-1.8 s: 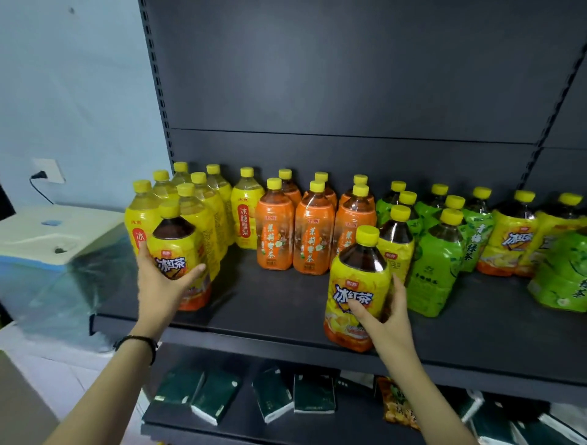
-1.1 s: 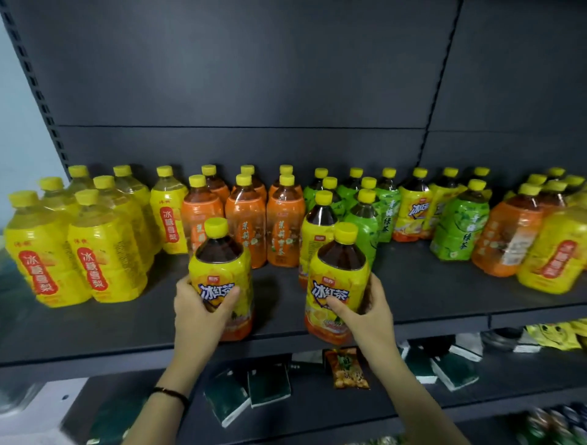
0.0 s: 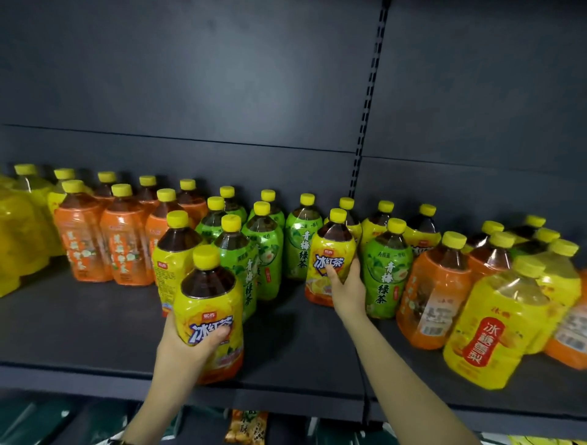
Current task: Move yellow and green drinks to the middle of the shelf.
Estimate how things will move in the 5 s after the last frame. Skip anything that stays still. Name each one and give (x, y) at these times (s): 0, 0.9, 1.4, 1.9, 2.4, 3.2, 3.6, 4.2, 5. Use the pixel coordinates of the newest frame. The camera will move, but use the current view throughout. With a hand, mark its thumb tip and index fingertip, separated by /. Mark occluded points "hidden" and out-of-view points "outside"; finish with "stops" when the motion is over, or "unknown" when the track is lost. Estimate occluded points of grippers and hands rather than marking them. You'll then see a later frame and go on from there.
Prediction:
iced black tea bottle with yellow label: (210, 317) (314, 275) (325, 277) (363, 278) (373, 282) stops
iced black tea bottle with yellow label: (330, 260) (358, 242) stops
green tea bottle: (386, 271) (379, 272) (384, 306) (404, 319) (396, 321) (315, 290) (306, 257) (309, 235) (309, 235)
green tea bottle: (236, 266) (236, 266) (236, 266) (236, 266) (236, 266) (233, 269) (232, 267) (251, 283) (284, 272)
left hand: (230, 332)/(200, 297) (320, 290)/(297, 253) (330, 292)/(317, 260) (373, 296)/(344, 259) (318, 294)/(314, 277) (247, 288)/(207, 253) (247, 287)/(206, 252) (263, 305)/(235, 252) (204, 280)/(160, 253)
right hand: (327, 262)/(350, 254) (388, 224)/(399, 222) (391, 267)/(391, 251) (407, 299)/(422, 268) (386, 333)/(417, 292) (305, 294)/(337, 263) (295, 258)/(332, 242) (282, 287)/(301, 262) (287, 278)/(322, 255)

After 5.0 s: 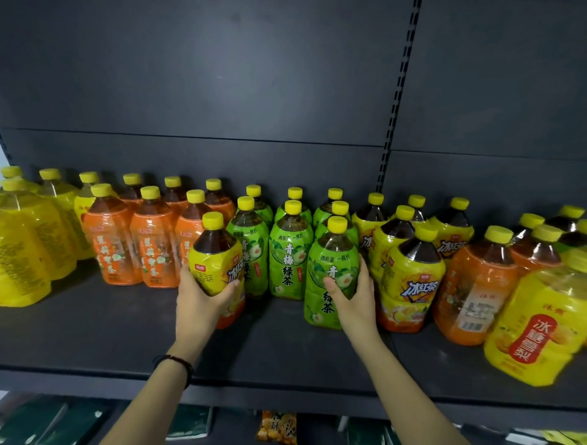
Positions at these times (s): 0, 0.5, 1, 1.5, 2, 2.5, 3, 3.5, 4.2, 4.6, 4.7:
green tea bottle: (331, 274) (342, 280) (378, 278) stops
iced black tea bottle with yellow label: (217, 271) (243, 296) (327, 321) (349, 321) (354, 317) (364, 316) (396, 322) (397, 320) (455, 330) (460, 316) (458, 316)
orange jasmine tea bottle: (477, 288) (477, 288) (477, 288) (467, 288) (499, 340) (563, 362) outside outside stops
yellow pear drink bottle: (543, 321) (543, 321) (543, 321) (543, 321) (543, 321) (543, 321) (543, 321) (564, 316) outside stops
left hand: (240, 282)/(194, 256) (257, 312)/(226, 276) (344, 342)/(311, 302) (372, 342)/(332, 303) (375, 343)/(336, 300) (382, 343)/(349, 301) (412, 346)/(380, 300) (425, 352)/(364, 299) (473, 363)/(427, 316) (471, 345)/(421, 296) (457, 334)/(411, 287)
right hand: (324, 278)/(356, 253) (347, 289)/(354, 273) (471, 328)/(494, 307) (474, 231)/(485, 234) (482, 297)/(527, 264) (523, 345)/outside outside (537, 332)/outside (557, 327)/outside (468, 330)/(475, 292) (467, 329)/(472, 293)

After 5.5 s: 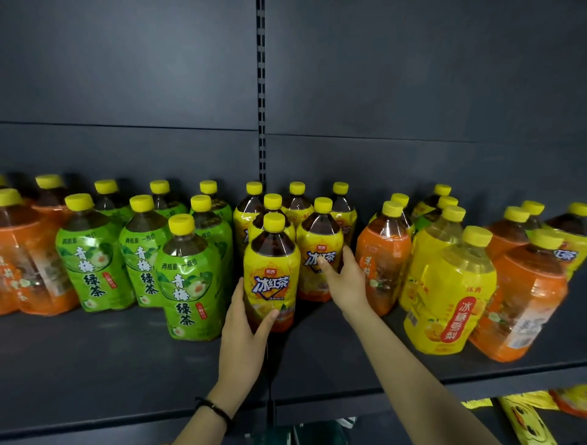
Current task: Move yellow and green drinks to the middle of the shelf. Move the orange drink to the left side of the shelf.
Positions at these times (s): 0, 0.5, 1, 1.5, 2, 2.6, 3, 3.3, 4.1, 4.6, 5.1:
iced black tea bottle with yellow label: (271, 274) (271, 275) (264, 276) (248, 275) stops
iced black tea bottle with yellow label: (320, 250) (307, 246) stops
orange jasmine tea bottle: (521, 296) (521, 296) (521, 296) (521, 296) (521, 296) (552, 302) (558, 303) (551, 303) (438, 382) outside outside
orange jasmine tea bottle: (382, 259) (382, 259) (382, 259) (382, 259) (382, 259) (430, 265) (420, 269) (442, 273) (282, 417) outside outside
left hand: (277, 310)/(243, 275) (241, 311)/(234, 298) (199, 304)/(160, 279) (195, 307)/(162, 280) (263, 341)/(250, 330) (397, 253)/(353, 227) (391, 273)/(355, 251) (418, 279)/(373, 253) (295, 406)/(248, 335) outside outside
right hand: (319, 256)/(331, 241) (305, 255)/(318, 238) (268, 282)/(286, 256) (264, 292)/(273, 274) (400, 342)/(395, 336) (522, 309)/(550, 275) (551, 316)/(557, 276) (524, 318)/(541, 282) (416, 385)/(454, 327) outside/(107, 369) outside

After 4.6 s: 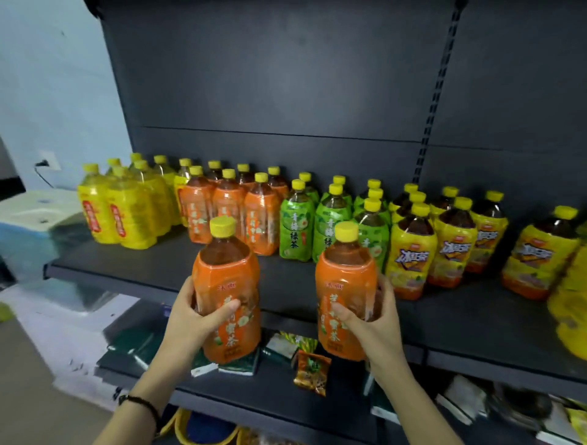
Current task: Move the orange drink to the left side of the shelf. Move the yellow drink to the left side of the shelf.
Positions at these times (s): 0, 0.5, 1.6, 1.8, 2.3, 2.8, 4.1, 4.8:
orange jasmine tea bottle: (347, 293) (250, 238) (213, 219) (218, 221) stops
yellow pear drink bottle: (574, 317) (574, 317) (574, 317) (574, 317) (574, 317) (574, 317) (549, 288) (485, 295)
orange jasmine tea bottle: (227, 292) (190, 235) (181, 214) stops
yellow pear drink bottle: outside outside outside outside outside outside outside (551, 285)
left hand: (239, 309)/(219, 272) (199, 240)/(185, 224) (181, 230)/(182, 217) (172, 241)/(171, 237) (253, 267)/(247, 255) (436, 328)/(431, 311) outside/(555, 261) (555, 311)/(488, 278)
right hand: (333, 309)/(370, 267) (236, 249)/(266, 221) (199, 224)/(231, 212) (221, 240)/(231, 233) (323, 292)/(327, 283) (536, 370)/(551, 355) outside (572, 299)/(570, 263)

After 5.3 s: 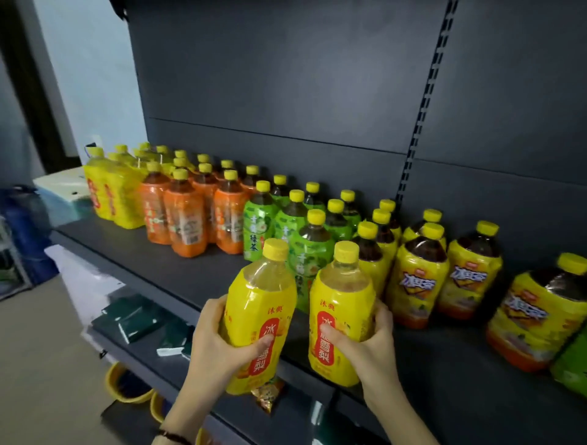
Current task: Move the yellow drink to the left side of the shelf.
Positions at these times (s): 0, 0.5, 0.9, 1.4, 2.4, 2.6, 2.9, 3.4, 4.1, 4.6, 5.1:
yellow pear drink bottle: (259, 318) (110, 287) (85, 233) (74, 207) (69, 198) (70, 198) (72, 199) (68, 195) (69, 194) (85, 195) (103, 196)
yellow pear drink bottle: (341, 315) (233, 267) (170, 236) (118, 214) (126, 205) (131, 201) (149, 198) (160, 192) (157, 187) (162, 173) (162, 173)
left hand: (273, 338)/(245, 300) (112, 298)/(106, 275) (84, 238)/(83, 228) (73, 211)/(75, 203) (56, 205)/(79, 192) (56, 203)/(82, 195) (57, 205)/(85, 196) (61, 208)/(74, 188) (63, 209)/(76, 191) (75, 204)/(102, 193) (100, 189)/(90, 166)
right hand: (318, 334)/(364, 291) (203, 276)/(250, 249) (138, 243)/(187, 220) (86, 221)/(134, 200) (105, 205)/(136, 201) (107, 200)/(144, 200) (134, 198)/(159, 192) (146, 194)/(169, 189) (146, 190)/(162, 178) (75, 200)/(114, 191) (101, 210)/(123, 189)

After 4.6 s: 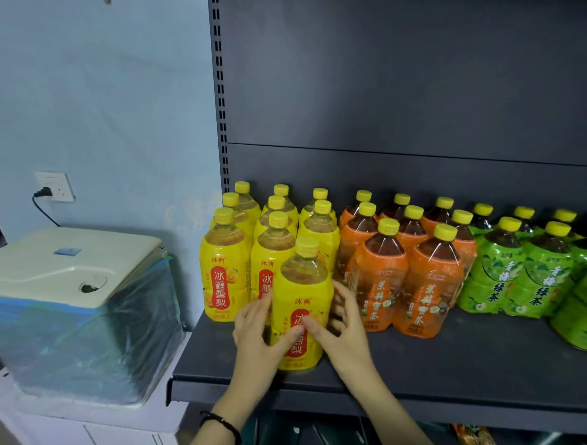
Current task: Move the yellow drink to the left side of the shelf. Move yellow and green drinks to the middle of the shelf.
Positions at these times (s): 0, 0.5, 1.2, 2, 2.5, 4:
yellow pear drink bottle: (301, 305) (325, 294) (323, 273) (339, 278) hidden hidden
left hand: (302, 328)/(277, 287) (260, 280)/(199, 243) (246, 286)/(197, 244) (434, 350)/(427, 334) outside outside
right hand: (302, 322)/(322, 281) (309, 317)/(357, 274) (306, 289)/(355, 260) (508, 352)/(510, 326) outside outside

